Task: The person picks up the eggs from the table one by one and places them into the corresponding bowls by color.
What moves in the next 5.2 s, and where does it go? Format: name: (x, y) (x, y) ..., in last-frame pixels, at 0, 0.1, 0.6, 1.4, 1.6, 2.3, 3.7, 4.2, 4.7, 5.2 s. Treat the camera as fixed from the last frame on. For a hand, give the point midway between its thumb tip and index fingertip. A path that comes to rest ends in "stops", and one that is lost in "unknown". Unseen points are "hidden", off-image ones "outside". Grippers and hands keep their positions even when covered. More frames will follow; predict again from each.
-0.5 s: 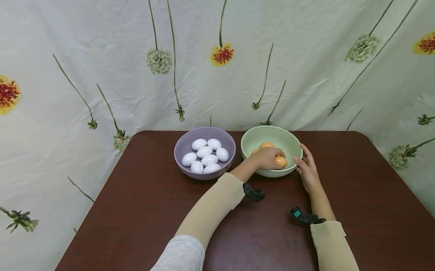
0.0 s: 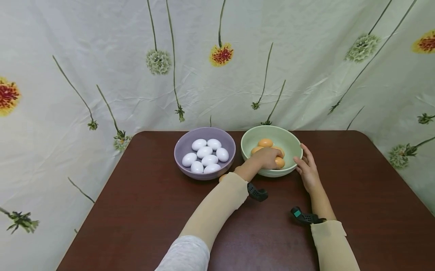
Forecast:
brown egg: (224, 178) (224, 178) (224, 178) (224, 178) (224, 178) (224, 178) (230, 182) (228, 187) (226, 192) (226, 191)
left hand: (272, 161) (271, 161) (270, 163) (272, 162) (272, 163) (262, 168) (231, 182) (228, 183) (225, 189) (226, 189)

